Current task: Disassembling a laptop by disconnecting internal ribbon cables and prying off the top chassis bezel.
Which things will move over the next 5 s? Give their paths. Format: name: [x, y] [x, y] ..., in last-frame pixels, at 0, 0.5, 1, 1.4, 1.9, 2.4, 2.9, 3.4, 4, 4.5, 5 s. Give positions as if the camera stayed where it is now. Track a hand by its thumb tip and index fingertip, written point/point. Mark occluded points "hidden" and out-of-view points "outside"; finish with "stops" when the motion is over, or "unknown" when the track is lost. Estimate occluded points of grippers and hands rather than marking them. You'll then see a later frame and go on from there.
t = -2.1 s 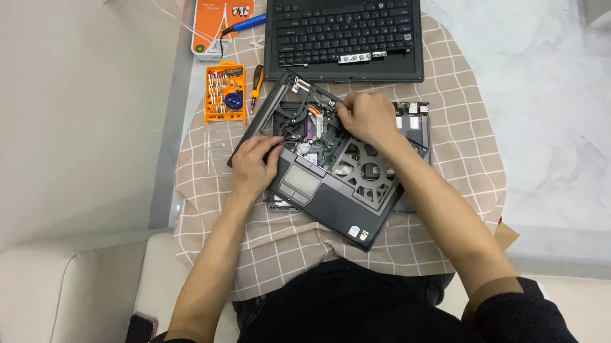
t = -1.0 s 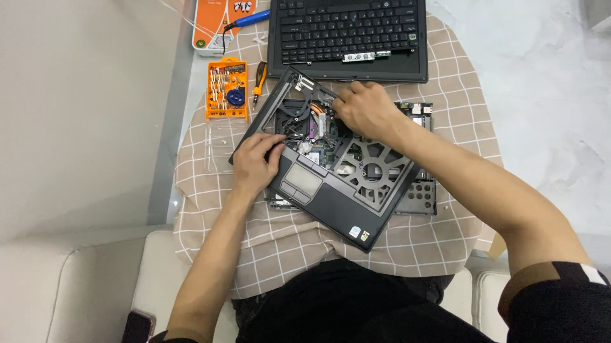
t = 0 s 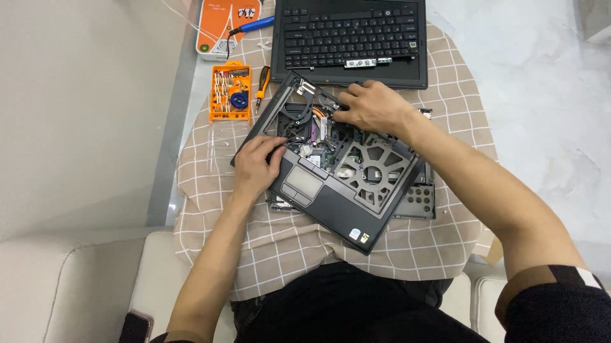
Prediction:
dark gray laptop top bezel with touchpad: [328, 162] [327, 162] [329, 162] [330, 163] [331, 162] [332, 163] [331, 164] [340, 163] [360, 148] [369, 154] [359, 159]
metal tweezers: [290, 144] [289, 143] [289, 143] [291, 143] [291, 144] [292, 143] hidden hidden [216, 141] [242, 138] [228, 130]
left hand: [282, 146]/[285, 139] [281, 145]/[284, 139] [282, 147]/[285, 139] [283, 146]/[285, 140] [284, 146]/[286, 140] [284, 146]/[286, 140] [271, 142]/[272, 139] [251, 137]/[249, 132] [223, 155]/[229, 148] [245, 143]/[247, 140] [231, 135]/[230, 127]
right hand: [345, 110]/[342, 111] [341, 118]/[346, 116] [344, 121]/[341, 117] [341, 117]/[345, 113] [345, 118]/[353, 109] [346, 119]/[353, 117] [418, 143]/[431, 140] [419, 164]/[428, 172] [533, 138]/[523, 129] [502, 124]/[502, 123] [469, 129]/[466, 129]

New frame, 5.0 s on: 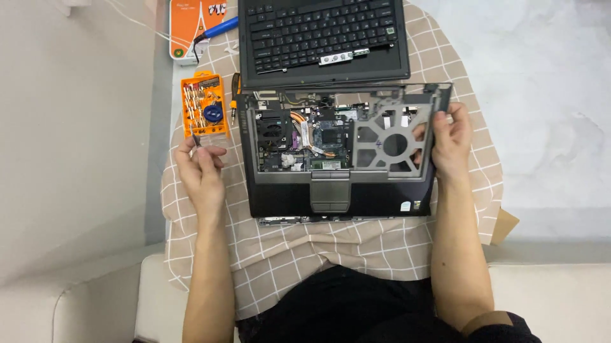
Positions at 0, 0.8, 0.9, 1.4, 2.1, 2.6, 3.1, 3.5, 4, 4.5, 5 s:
dark gray laptop top bezel with touchpad: [340, 155] [322, 150] [320, 149] [325, 153] [324, 154] stops
metal tweezers: [198, 144] [225, 152] [225, 151] [226, 153] stops
left hand: [201, 148]/[199, 140] [238, 143]/[238, 146] [238, 145]/[237, 145] stops
right hand: [445, 111]/[444, 111] [356, 88]/[349, 91] [333, 98]/[316, 89] [323, 109]/[326, 103] [317, 108]/[309, 93] [318, 107]/[311, 109] [328, 99]/[312, 106] [321, 103]/[312, 95] [325, 101]/[316, 102] [321, 101]/[316, 96] [316, 108]/[327, 102]

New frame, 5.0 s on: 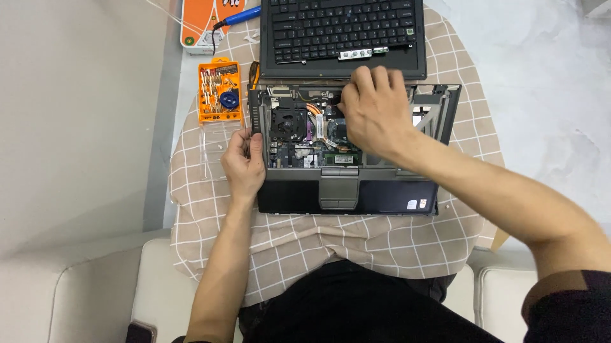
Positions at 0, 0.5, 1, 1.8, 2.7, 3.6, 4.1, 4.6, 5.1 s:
dark gray laptop top bezel with touchpad: [346, 152] [346, 152] [344, 151] [346, 151] [347, 153] [350, 154] [353, 153] [351, 168] [351, 165]
metal tweezers: [245, 142] [245, 141] [244, 140] [245, 142] [246, 143] [246, 134] [237, 139] [246, 148] [255, 158]
left hand: [258, 135]/[258, 133] [257, 132]/[258, 134] [257, 133]/[258, 133] [256, 134]/[257, 135] [258, 137]/[257, 134] [250, 130]/[257, 134] [253, 140]/[253, 134] [195, 178]/[242, 161] [255, 168]/[264, 142]
right hand: [342, 99]/[354, 94] [338, 107]/[345, 109] [347, 110]/[350, 107] [338, 106]/[354, 77] [364, 112]/[366, 67] [433, 143]/[428, 141] [432, 164]/[447, 136] [454, 161]/[460, 136] [456, 167]/[461, 141]

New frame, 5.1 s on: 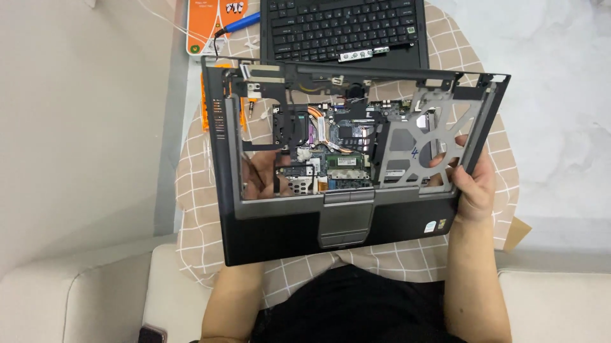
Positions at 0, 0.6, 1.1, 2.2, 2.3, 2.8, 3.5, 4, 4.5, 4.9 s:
dark gray laptop top bezel with touchpad: [347, 170] [351, 170] [348, 171] [343, 181] [342, 177] [343, 169] [342, 159] [341, 163] [345, 170] [342, 179]
metal tweezers: [250, 166] [251, 169] [249, 168] [246, 187] [242, 182] [242, 171] [195, 155] [196, 151] hidden hidden
left hand: [250, 176]/[258, 149] [280, 179]/[298, 164] [272, 185]/[286, 165] [271, 190]/[278, 157] [269, 184]/[279, 152] [264, 170]/[275, 143] [217, 155]/[218, 152] [193, 158]/[220, 144] [281, 156]/[277, 156] [280, 150]/[280, 130]
right hand: [457, 168]/[463, 140] [464, 164]/[466, 138] [463, 168]/[466, 136] [458, 169]/[462, 138] [456, 169]/[461, 138] [454, 170]/[465, 144] [443, 177]/[450, 141] [454, 187]/[470, 129] [463, 181]/[474, 138] [466, 179]/[477, 131]

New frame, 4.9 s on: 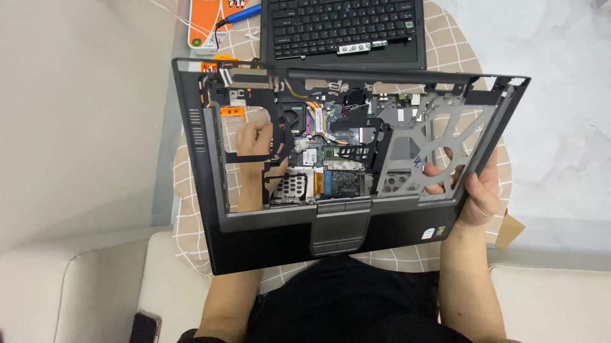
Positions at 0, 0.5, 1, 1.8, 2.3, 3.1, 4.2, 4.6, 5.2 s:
dark gray laptop top bezel with touchpad: [344, 173] [339, 176] [335, 180] [321, 206] [326, 203] [325, 204] [327, 195] [328, 196] [352, 155]
left hand: [282, 142]/[282, 122] [319, 124]/[318, 110] [311, 120]/[313, 114] [320, 158]/[320, 128] [308, 159]/[306, 113] [320, 152]/[303, 129] [310, 131]/[307, 118] [314, 139]/[299, 120] [325, 91]/[319, 88]
right hand: [469, 177]/[482, 130] [466, 176]/[483, 138] [465, 177]/[484, 139] [470, 187]/[479, 137] [474, 186]/[482, 136] [478, 189]/[488, 142] [475, 188]/[485, 140] [473, 188]/[487, 136] [486, 156]/[507, 107]

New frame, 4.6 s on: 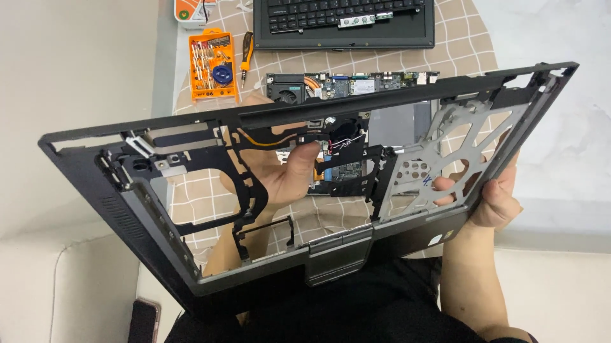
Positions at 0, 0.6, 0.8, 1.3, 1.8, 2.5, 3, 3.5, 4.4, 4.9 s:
dark gray laptop top bezel with touchpad: [330, 196] [357, 150] [353, 129] [358, 129] [361, 137] [354, 139] [356, 130] [358, 116] [356, 132] [354, 133]
left hand: [318, 140]/[301, 120] [330, 79]/[322, 76] [328, 69]/[325, 64] [339, 80]/[338, 74] [246, 98]/[251, 89] [281, 123]/[269, 98] [276, 120]/[269, 99] [269, 113]/[264, 97] [297, 80]/[302, 71] [328, 86]/[330, 83]
right hand: [484, 185]/[504, 128] [503, 152]/[531, 97] [472, 140]/[508, 88] [453, 135]/[471, 102] [444, 138]/[460, 106] [428, 140]/[452, 118] [436, 136]/[451, 109] [443, 122]/[456, 94] [427, 123]/[444, 98] [425, 125]/[441, 100]

